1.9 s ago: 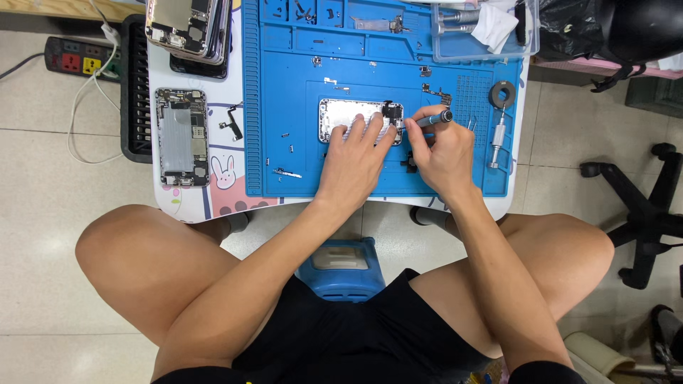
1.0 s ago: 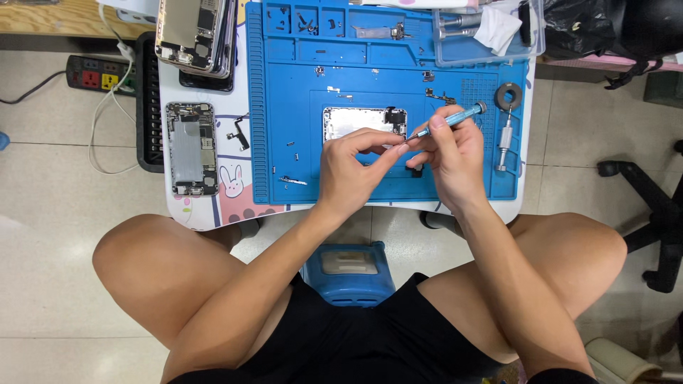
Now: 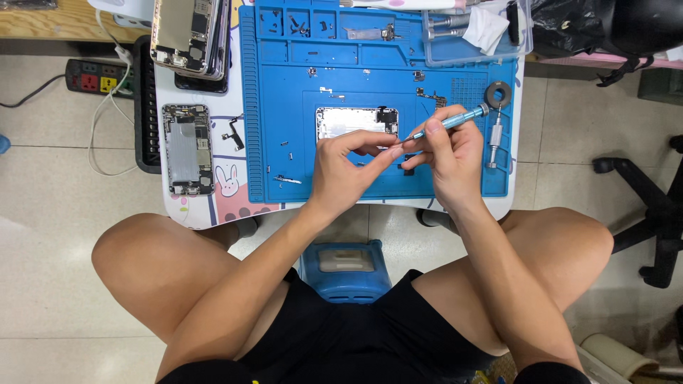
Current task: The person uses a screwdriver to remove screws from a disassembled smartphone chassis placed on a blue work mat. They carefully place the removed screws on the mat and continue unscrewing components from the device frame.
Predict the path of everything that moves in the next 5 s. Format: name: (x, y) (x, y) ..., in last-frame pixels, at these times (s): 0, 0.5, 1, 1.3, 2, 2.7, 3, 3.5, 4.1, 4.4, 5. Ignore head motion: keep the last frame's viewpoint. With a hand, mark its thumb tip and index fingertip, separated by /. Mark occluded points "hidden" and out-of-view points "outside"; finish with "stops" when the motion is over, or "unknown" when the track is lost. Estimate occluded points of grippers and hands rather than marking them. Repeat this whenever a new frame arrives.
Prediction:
blue precision screwdriver: (447, 124) (450, 125) (449, 127) (449, 128) (446, 127) (441, 119) (429, 124) (422, 124) stops
left hand: (398, 149)/(401, 138) (397, 150)/(403, 141) (396, 150)/(403, 143) (398, 151)/(404, 141) (399, 151)/(399, 144) (389, 160)/(382, 138) (398, 165)/(385, 135) (396, 161)/(387, 129) stops
right hand: (433, 121)/(431, 124) (433, 122)/(431, 124) (433, 125)/(432, 126) (434, 125)/(432, 127) (434, 122)/(431, 125) (423, 114)/(426, 120) (412, 121)/(416, 125) (405, 121)/(410, 126) (402, 123)/(408, 126) (402, 122)/(407, 125) (396, 120)/(401, 124)

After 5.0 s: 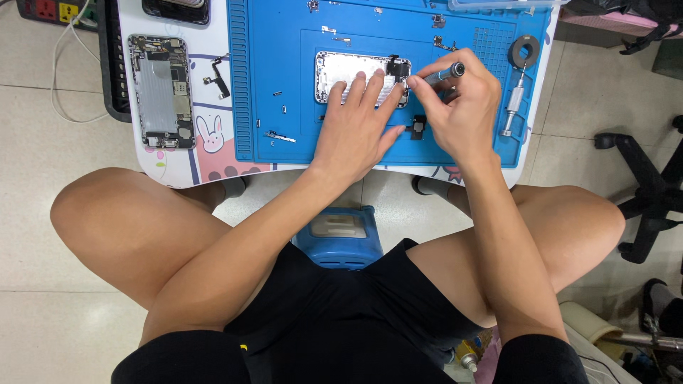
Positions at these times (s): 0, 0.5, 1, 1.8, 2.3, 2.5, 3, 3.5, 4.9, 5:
blue precision screwdriver: (438, 77) (438, 78) (440, 80) (445, 84) (440, 83) (443, 83) (455, 84) (542, 45) (530, 97) (526, 104)
left hand: (404, 127)/(398, 83) (405, 129)/(400, 83) (405, 131)/(400, 83) (406, 131)/(399, 83) (405, 131)/(398, 83) (404, 130)/(398, 83) (403, 99)/(399, 92) (317, 55)/(308, 48) (389, 109)/(394, 74) (392, 107)/(398, 70)
right hand: (412, 73)/(417, 78) (422, 69)/(442, 67) (437, 67)/(437, 63) (443, 68)/(443, 67) (437, 65)/(437, 67) (448, 61)/(445, 64) (459, 60)/(455, 68) (542, 56)/(560, 51) (534, 89)/(541, 71) (540, 90)/(538, 76)

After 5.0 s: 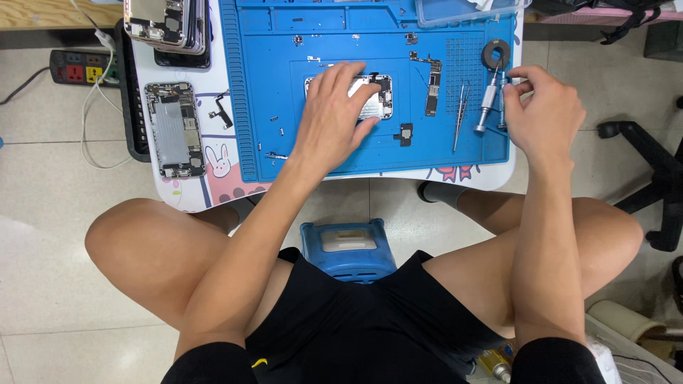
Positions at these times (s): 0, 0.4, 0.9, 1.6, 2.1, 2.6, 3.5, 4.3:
curved metal tweezers: (460, 115) (451, 115) (444, 91) (412, 110) stops
right hand: (513, 87)/(510, 75) (446, 98)/(464, 106) (442, 91)/(439, 84) (387, 99)/(385, 106) (385, 97)/(384, 106) (385, 99)/(384, 111) (385, 104)/(384, 101) (387, 105)/(385, 101)

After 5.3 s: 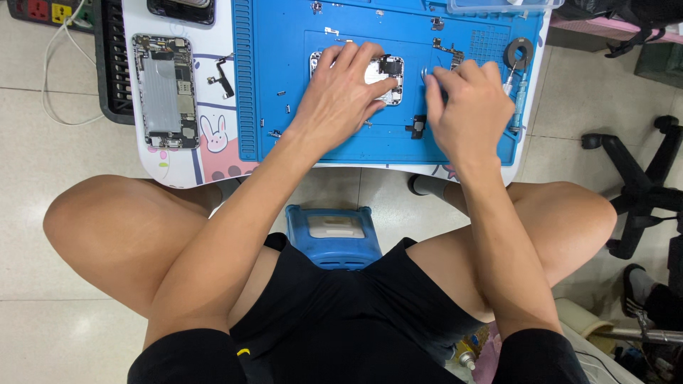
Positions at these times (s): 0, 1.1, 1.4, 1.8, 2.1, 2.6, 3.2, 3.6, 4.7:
blue precision screwdriver: (520, 101) (526, 92) (523, 55) (308, 13) (294, 24) (451, 44) (473, 80) (453, 88) (446, 92)
left hand: (380, 102)/(394, 80) (380, 100)/(392, 81) (382, 99)/(391, 79) (375, 87)/(378, 85) (382, 86)/(383, 56) (387, 102)/(391, 82) (395, 94)/(385, 95) (400, 97)/(397, 85) (400, 102)/(389, 92)
right hand: (430, 74)/(433, 72) (534, 110)/(532, 106) (521, 61)/(535, 49) outside/(313, 10) (292, 9)/(297, 14) (446, 30)/(445, 26) (463, 66)/(463, 74) (441, 76)/(444, 81) (428, 84)/(435, 87)

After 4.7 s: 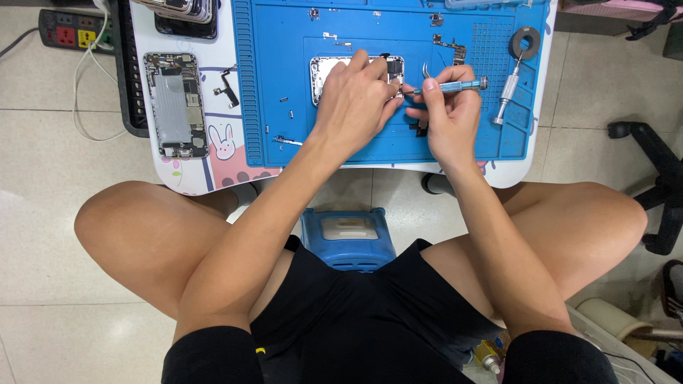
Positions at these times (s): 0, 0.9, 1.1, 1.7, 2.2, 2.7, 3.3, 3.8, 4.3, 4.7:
blue precision screwdriver: (446, 87) (446, 88) (445, 87) (442, 89) (442, 88) (442, 88) (441, 88) (452, 85) (440, 75) (433, 75)
right hand: (428, 80)/(436, 83) (424, 82)/(433, 84) (424, 80)/(433, 84) (421, 82)/(430, 86) (421, 82)/(430, 86) (422, 82)/(431, 85) (421, 82)/(430, 85) (436, 76)/(443, 79) (422, 64)/(425, 73) (414, 67)/(420, 75)

